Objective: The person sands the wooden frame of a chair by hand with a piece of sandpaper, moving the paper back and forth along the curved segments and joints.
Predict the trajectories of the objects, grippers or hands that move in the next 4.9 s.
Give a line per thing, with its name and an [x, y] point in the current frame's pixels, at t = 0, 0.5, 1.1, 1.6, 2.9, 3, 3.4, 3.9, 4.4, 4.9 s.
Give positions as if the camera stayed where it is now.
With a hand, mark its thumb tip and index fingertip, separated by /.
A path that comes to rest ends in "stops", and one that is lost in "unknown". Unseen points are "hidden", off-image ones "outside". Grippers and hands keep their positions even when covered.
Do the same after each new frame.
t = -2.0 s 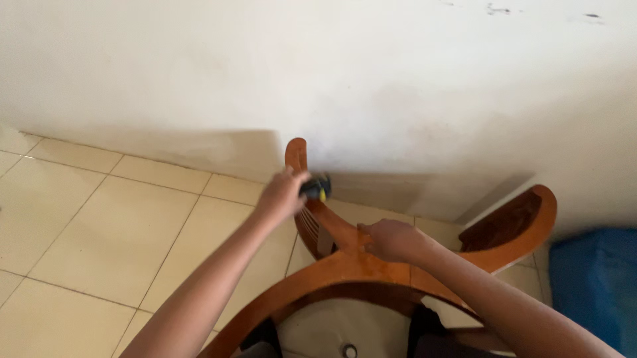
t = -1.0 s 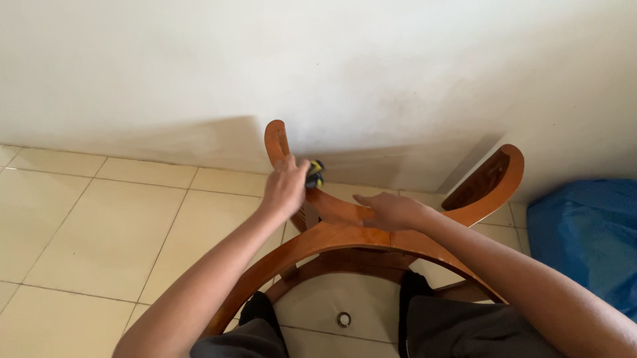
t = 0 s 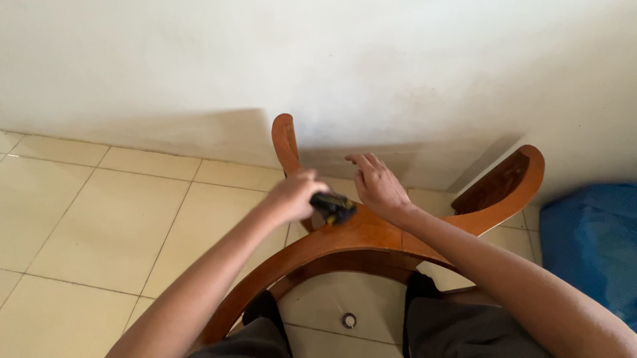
folded dark gray and yellow sanding cloth: [332, 207] [324, 188] [336, 191] [292, 158] [301, 178] [289, 166] [328, 184] [284, 155] [335, 194] [308, 171]
left hand: [309, 208]/[326, 200] [310, 199]/[321, 184] [318, 196]/[328, 187] [276, 168]/[283, 151] [285, 190]/[299, 173] [280, 185]/[284, 168] [312, 184]/[322, 173] [277, 175]/[274, 163] [319, 201]/[325, 188] [295, 181]/[303, 163]
right hand: [360, 172]/[351, 158] [333, 182]/[332, 157] [354, 172]/[346, 153] [348, 165]/[345, 156] [349, 162]/[346, 157] [349, 164]/[347, 158] [351, 161]/[348, 158] [350, 162]/[346, 159] [354, 158]/[350, 155] [351, 162]/[349, 159]

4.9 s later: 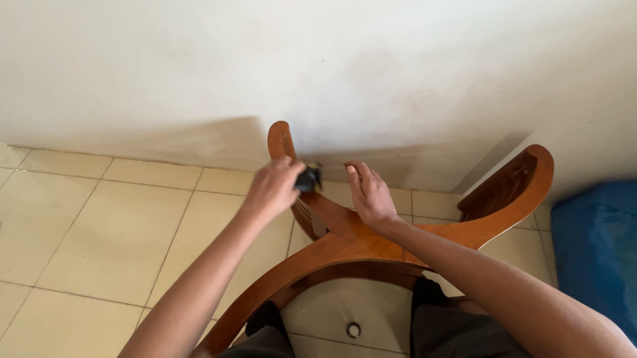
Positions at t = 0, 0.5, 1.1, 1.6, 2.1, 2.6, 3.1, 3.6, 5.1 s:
folded dark gray and yellow sanding cloth: [308, 179] [295, 178] [310, 176] [324, 164] [296, 149] [331, 198] [282, 156] [308, 199] [322, 208]
left hand: [294, 189]/[301, 171] [281, 194]/[287, 172] [323, 185]/[310, 184] [322, 162]/[307, 180] [298, 166]/[282, 155] [314, 206]/[324, 194] [268, 169]/[268, 145] [289, 205]/[301, 194] [305, 210]/[318, 201]
right hand: [350, 170]/[349, 166] [352, 169]/[350, 166] [310, 200]/[327, 164] [329, 174]/[347, 169] [337, 184]/[326, 163] [351, 177]/[346, 165] [337, 199]/[333, 197] [354, 184]/[346, 183] [356, 183]/[348, 180]

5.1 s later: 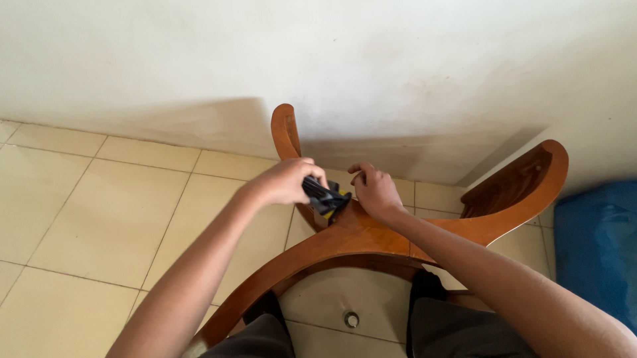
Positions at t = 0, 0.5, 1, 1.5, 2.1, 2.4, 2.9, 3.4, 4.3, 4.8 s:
folded dark gray and yellow sanding cloth: [325, 199] [274, 137] [279, 100] [277, 107] [286, 112] [299, 116] [299, 121] [288, 117] [274, 120] [282, 112]
left hand: [308, 200]/[321, 192] [267, 153]/[264, 133] [271, 115]/[262, 99] [268, 120]/[270, 100] [274, 127]/[283, 108] [281, 120]/[291, 106] [280, 122]/[291, 109] [289, 131]/[284, 100] [250, 117]/[261, 124] [286, 134]/[269, 122]
right hand: [360, 175]/[352, 171] [340, 176]/[336, 170] [313, 181]/[311, 167] [314, 185]/[308, 165] [314, 184]/[308, 165] [315, 184]/[309, 166] [318, 142]/[314, 116] [304, 129]/[294, 102] [293, 127]/[271, 113] [298, 123]/[278, 104]

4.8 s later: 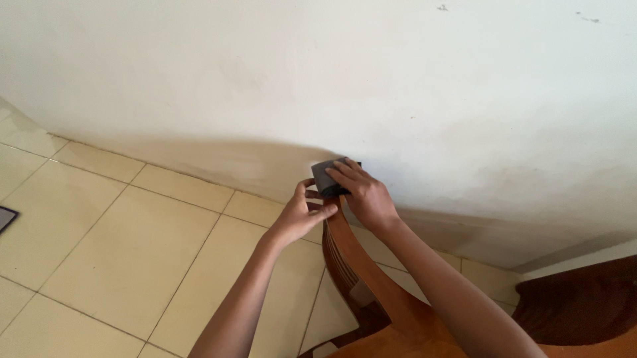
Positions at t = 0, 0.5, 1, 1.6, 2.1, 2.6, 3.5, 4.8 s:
folded dark gray and yellow sanding cloth: [332, 177] [334, 175] [340, 172] [336, 175] [341, 172] [345, 172] [336, 182] [333, 199]
left hand: [334, 203]/[315, 181] [337, 211]/[309, 178] [337, 209]/[324, 187] [337, 212]/[322, 192] [336, 212]/[322, 192] [335, 218]/[319, 192] [305, 188]/[320, 191] [291, 171]/[310, 173]
right hand: [348, 189]/[330, 169] [352, 184]/[332, 166] [358, 180]/[342, 161] [352, 182]/[336, 164] [356, 181]/[344, 161] [365, 178]/[351, 163] [355, 192]/[333, 175] [350, 209]/[328, 193]

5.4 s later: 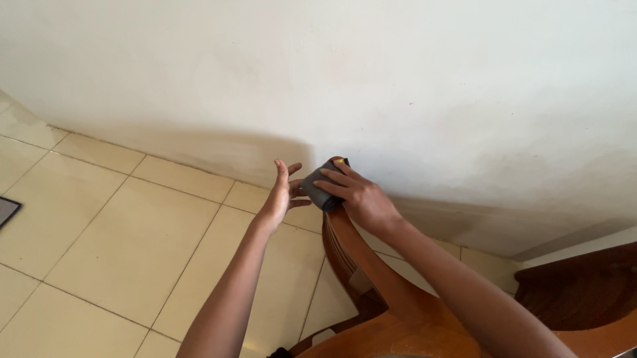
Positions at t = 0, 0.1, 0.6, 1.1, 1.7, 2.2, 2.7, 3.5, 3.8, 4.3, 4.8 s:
folded dark gray and yellow sanding cloth: [323, 186] [331, 182] [324, 192] [322, 202] [333, 221] [340, 237] [361, 261] [403, 276] [379, 303] [382, 311] [395, 285]
left hand: [277, 160]/[299, 165] [279, 161]/[301, 165] [278, 161]/[302, 164] [289, 156]/[318, 153] [305, 159]/[327, 164] [325, 190]/[335, 190] [346, 221]/[350, 222] [338, 244]/[351, 219] [341, 256]/[351, 218] [342, 274]/[354, 227] [342, 267]/[363, 255]
right hand: [348, 196]/[320, 183] [350, 187]/[326, 176] [351, 199]/[321, 187] [345, 208]/[317, 198] [358, 231]/[328, 222] [368, 250]/[334, 239] [390, 274]/[353, 264] [426, 292]/[406, 258] [409, 321]/[374, 301] [410, 330]/[373, 308] [427, 301]/[388, 275]

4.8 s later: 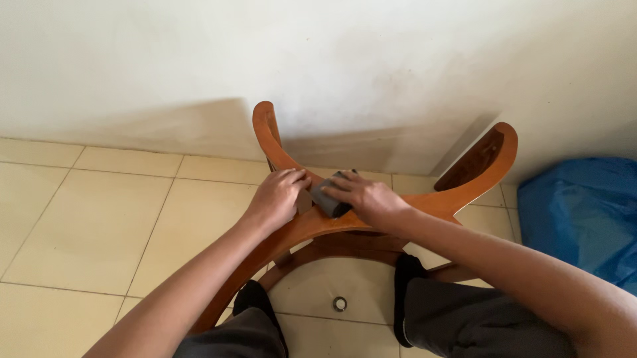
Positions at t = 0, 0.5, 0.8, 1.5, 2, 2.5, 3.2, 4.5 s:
folded dark gray and yellow sanding cloth: [333, 195] [350, 195] [326, 219] [325, 204] [331, 207] [342, 192] [338, 191] [335, 187]
left hand: [289, 191]/[305, 179] [298, 195]/[309, 180] [301, 220]/[311, 181] [301, 222]/[304, 172] [302, 224]/[304, 174] [308, 212]/[300, 172] [301, 216]/[305, 175] [309, 231]/[305, 173]
right hand: [359, 202]/[326, 188] [366, 195]/[341, 187] [351, 221]/[314, 220] [351, 213]/[317, 205] [356, 216]/[317, 200] [366, 198]/[337, 181] [362, 198]/[334, 178] [360, 189]/[329, 176]

